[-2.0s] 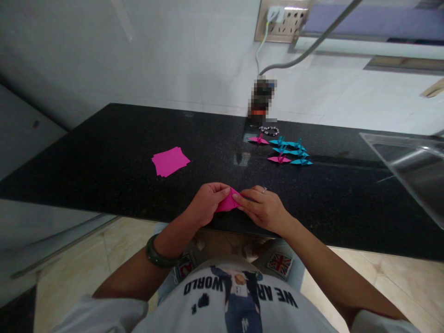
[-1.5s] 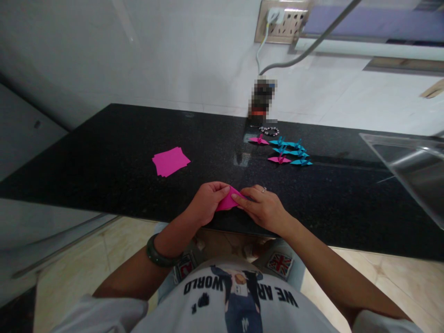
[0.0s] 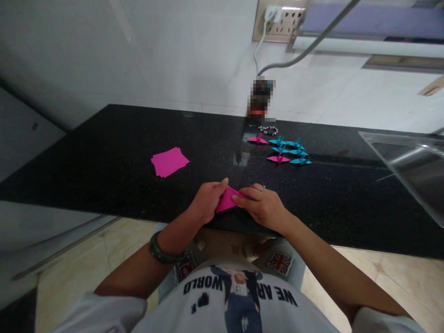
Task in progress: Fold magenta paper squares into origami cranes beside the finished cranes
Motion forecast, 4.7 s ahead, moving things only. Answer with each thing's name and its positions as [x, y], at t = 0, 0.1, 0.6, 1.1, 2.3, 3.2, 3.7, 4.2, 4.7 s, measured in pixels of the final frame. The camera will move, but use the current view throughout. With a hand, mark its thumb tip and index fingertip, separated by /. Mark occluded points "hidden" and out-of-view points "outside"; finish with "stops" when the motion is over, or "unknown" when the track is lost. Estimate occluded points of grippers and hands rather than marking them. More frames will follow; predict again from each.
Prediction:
folded magenta paper: [228, 200] [228, 201] [235, 200] [231, 196] [242, 186] [260, 173] [238, 185] stops
left hand: [232, 183]/[232, 192] [234, 187]/[232, 192] [237, 189]/[237, 191] [233, 186]/[232, 187] [235, 185]/[234, 192] [232, 188]/[228, 201] [232, 180]/[231, 185] [234, 182]/[233, 186] [231, 180]/[230, 184]
right hand: [244, 205]/[233, 199] [243, 207]/[233, 200] [239, 192]/[238, 198] [244, 195]/[242, 200] [238, 186]/[239, 192] [257, 173]/[259, 183] [254, 181]/[244, 190] [240, 192]/[241, 191] [243, 190]/[243, 190]

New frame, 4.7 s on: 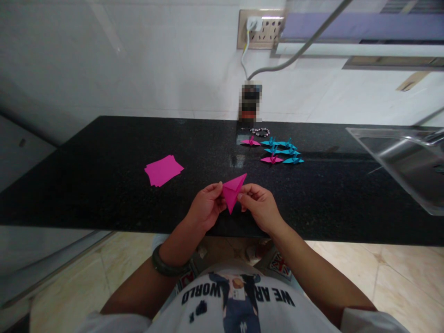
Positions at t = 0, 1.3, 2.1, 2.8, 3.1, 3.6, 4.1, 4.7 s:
folded magenta paper: [233, 191] [238, 197] [235, 191] [235, 194] [235, 195] [236, 201] [232, 192] [232, 189]
left hand: [225, 185]/[224, 189] [230, 190]/[230, 199] [240, 204]/[239, 206] [241, 204]/[240, 209] [242, 205]/[238, 213] [237, 200]/[234, 212] [236, 200]/[235, 205] [233, 199]/[232, 202]
right hand: [238, 195]/[238, 195] [241, 193]/[243, 182] [237, 195]/[237, 193] [240, 188]/[238, 191] [239, 189]/[238, 193] [238, 192]/[238, 195] [240, 189]/[238, 189] [236, 193]/[235, 198]

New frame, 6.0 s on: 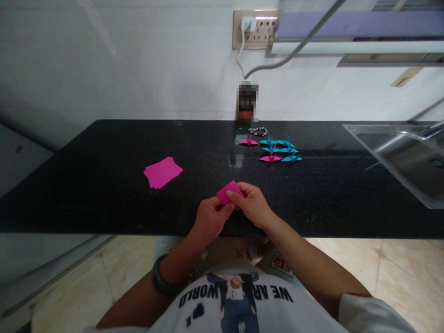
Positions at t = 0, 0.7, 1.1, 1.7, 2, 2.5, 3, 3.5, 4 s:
left hand: [236, 204]/[234, 211] [226, 190]/[230, 196] [223, 189]/[226, 189] [225, 186]/[229, 183] [225, 187]/[228, 183] [227, 189]/[230, 186] stops
right hand: [228, 192]/[229, 197] [237, 190]/[235, 191] [236, 194]/[240, 190] [238, 189]/[238, 189] [239, 190]/[240, 190] [240, 192]/[240, 193] [237, 194]/[238, 195] [239, 193]/[239, 196] [238, 197]/[232, 190]

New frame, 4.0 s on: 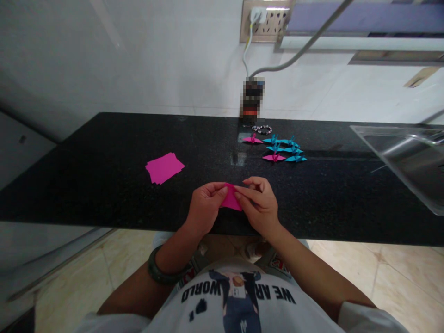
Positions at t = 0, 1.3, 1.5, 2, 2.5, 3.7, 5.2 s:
right hand: [240, 196]/[235, 189] [242, 195]/[240, 195] [243, 195]/[240, 197] [242, 198]/[237, 195] [241, 205]/[233, 202] [238, 193]/[243, 202] [235, 198]/[239, 204]

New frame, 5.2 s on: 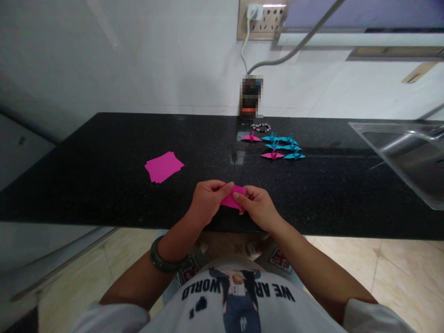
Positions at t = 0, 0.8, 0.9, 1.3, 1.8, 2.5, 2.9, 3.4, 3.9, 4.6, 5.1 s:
folded magenta paper: [233, 197] [231, 191] [230, 190] [230, 187] [232, 188] [232, 184] [230, 186] [232, 190] stops
right hand: [233, 195]/[238, 202] [238, 203]/[236, 193] [236, 209]/[234, 200] [238, 199]/[233, 196] [241, 190]/[238, 193] [239, 192]/[237, 194] [241, 187]/[244, 188] [236, 189]/[239, 191] [234, 193]/[237, 198] [230, 198]/[233, 202] [229, 196]/[232, 200]

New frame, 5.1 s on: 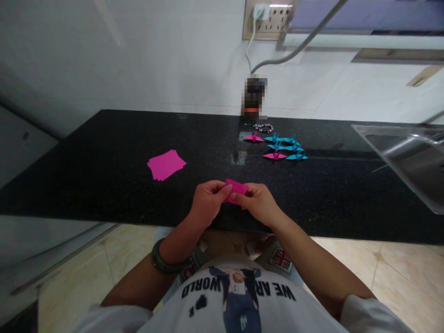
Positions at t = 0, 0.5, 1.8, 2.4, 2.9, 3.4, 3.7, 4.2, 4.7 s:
folded magenta paper: [235, 190] [239, 201] [237, 184] [233, 191] [233, 194] [230, 200] [230, 201] [229, 203] [233, 198]
left hand: [235, 187]/[234, 192] [237, 194]/[237, 201] [239, 191]/[239, 185] [231, 189]/[236, 186] [231, 189]/[235, 188] [231, 190]/[235, 191] [231, 192]/[235, 192] [234, 191]/[236, 193] [233, 187]/[237, 189]
right hand: [232, 195]/[234, 199] [236, 184]/[238, 191] [241, 190]/[239, 191] [239, 190]/[239, 188] [241, 194]/[236, 185] [246, 203]/[233, 195] [245, 206]/[231, 200] [242, 205]/[233, 200] [238, 197]/[240, 202]

